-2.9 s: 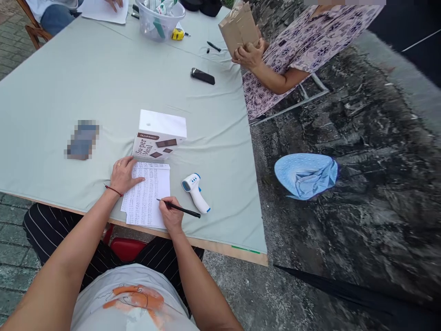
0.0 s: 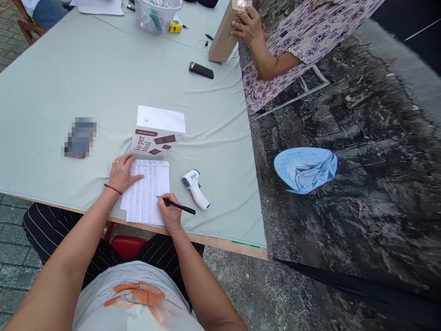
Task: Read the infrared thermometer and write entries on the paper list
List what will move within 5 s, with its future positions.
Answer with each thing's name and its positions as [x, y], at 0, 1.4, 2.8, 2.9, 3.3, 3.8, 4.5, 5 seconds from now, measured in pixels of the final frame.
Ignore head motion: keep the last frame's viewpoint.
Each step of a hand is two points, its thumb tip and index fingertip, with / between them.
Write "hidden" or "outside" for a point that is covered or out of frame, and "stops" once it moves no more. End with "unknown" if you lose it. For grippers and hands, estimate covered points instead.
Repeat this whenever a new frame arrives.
black pen: [176, 204] [150, 176] stops
white and blue infrared thermometer: [195, 188] [195, 188] [166, 145] [164, 141] [163, 140] [165, 144] [193, 192] [189, 184]
left hand: [142, 176]/[137, 160] [140, 148]/[132, 136] [137, 144]/[135, 142] [137, 144]/[135, 142] [137, 144]/[135, 142] [141, 147]/[135, 141] [141, 148]/[133, 136] [138, 148]/[132, 135]
right hand: [162, 199]/[161, 201] [174, 179]/[177, 168] unknown

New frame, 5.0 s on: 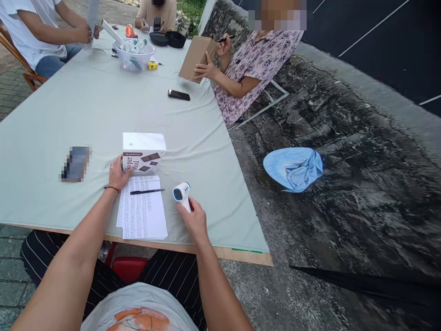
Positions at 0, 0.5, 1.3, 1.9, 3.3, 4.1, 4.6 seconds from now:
black pen: [147, 191] [147, 191] [147, 191] [147, 191] [172, 219] stops
left hand: [132, 167]/[126, 157] [129, 169]/[119, 158] [171, 214]/[176, 207] [127, 188]/[130, 185] [144, 203]/[136, 183] stops
right hand: [179, 204]/[184, 197] [182, 199]/[190, 191] [150, 220]/[126, 220] [161, 192]/[158, 193] [156, 214]/[156, 217] stops

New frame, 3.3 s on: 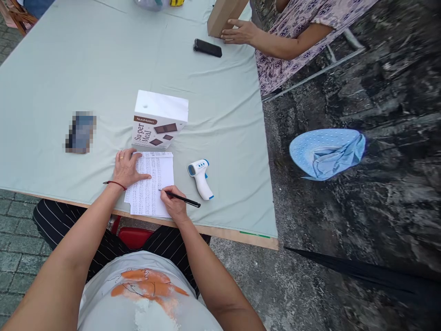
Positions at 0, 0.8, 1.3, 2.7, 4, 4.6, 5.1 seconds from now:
black pen: [181, 198] [181, 198] [182, 198] [185, 200] [153, 172] stops
white and blue infrared thermometer: [201, 178] [201, 178] [201, 178] [201, 178] [195, 171] [169, 156] [160, 150]
right hand: [163, 191]/[162, 194] [164, 191]/[164, 193] [165, 191]/[165, 194] [168, 191]/[167, 194] [190, 177]/[195, 175] [167, 159]/[161, 159] [154, 154]/[153, 158]

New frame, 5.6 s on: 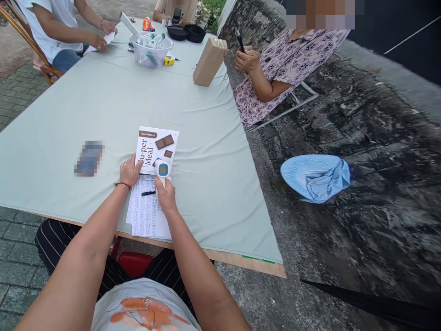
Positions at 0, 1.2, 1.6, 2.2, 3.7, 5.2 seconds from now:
black pen: [150, 192] [150, 192] [150, 192] [157, 192] [176, 222] [179, 221]
white and blue infrared thermometer: [162, 174] [199, 198] [196, 198] [202, 206] stops
right hand: [156, 177]/[155, 180] [192, 206]/[197, 201] [192, 204]/[200, 197] [172, 194]/[168, 193] [167, 216]/[166, 217] [168, 216]/[168, 217]

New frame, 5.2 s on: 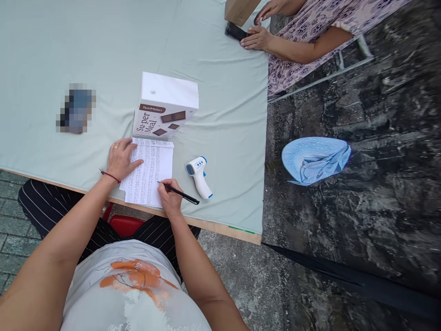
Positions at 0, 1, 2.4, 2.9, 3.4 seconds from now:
black pen: [180, 192] [179, 193] [149, 156] stops
white and blue infrared thermometer: [199, 177] [199, 177] [194, 167] [161, 142] [157, 142]
white Super Meal box: [165, 107] [165, 107] hidden [153, 110] [151, 111]
right hand: [161, 185]/[161, 186] [163, 184]/[162, 186] [188, 173]/[193, 168] [153, 148]/[154, 155] [150, 147]/[150, 152]

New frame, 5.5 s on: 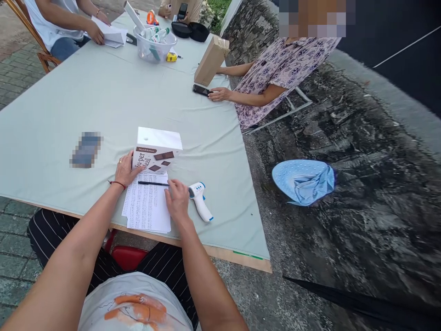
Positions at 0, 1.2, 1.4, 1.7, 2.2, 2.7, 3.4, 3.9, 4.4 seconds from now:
black pen: [154, 183] [177, 218] [176, 218] [176, 218] [177, 218] [177, 218] [178, 219] [178, 219] [171, 197]
left hand: [143, 167]/[137, 153] [146, 177]/[138, 152] [145, 177]/[138, 152] [145, 177]/[138, 152] [145, 177]/[138, 152] [145, 176]/[138, 152] [145, 176]/[138, 152] [129, 167]/[118, 146] [97, 167]/[72, 154]
right hand: [169, 190]/[167, 181] [163, 212]/[163, 214] [163, 212]/[163, 214] [163, 212]/[163, 215] [164, 213]/[164, 215] [165, 213]/[165, 215] [166, 212]/[166, 215] [175, 207]/[170, 202] [183, 192]/[172, 183]

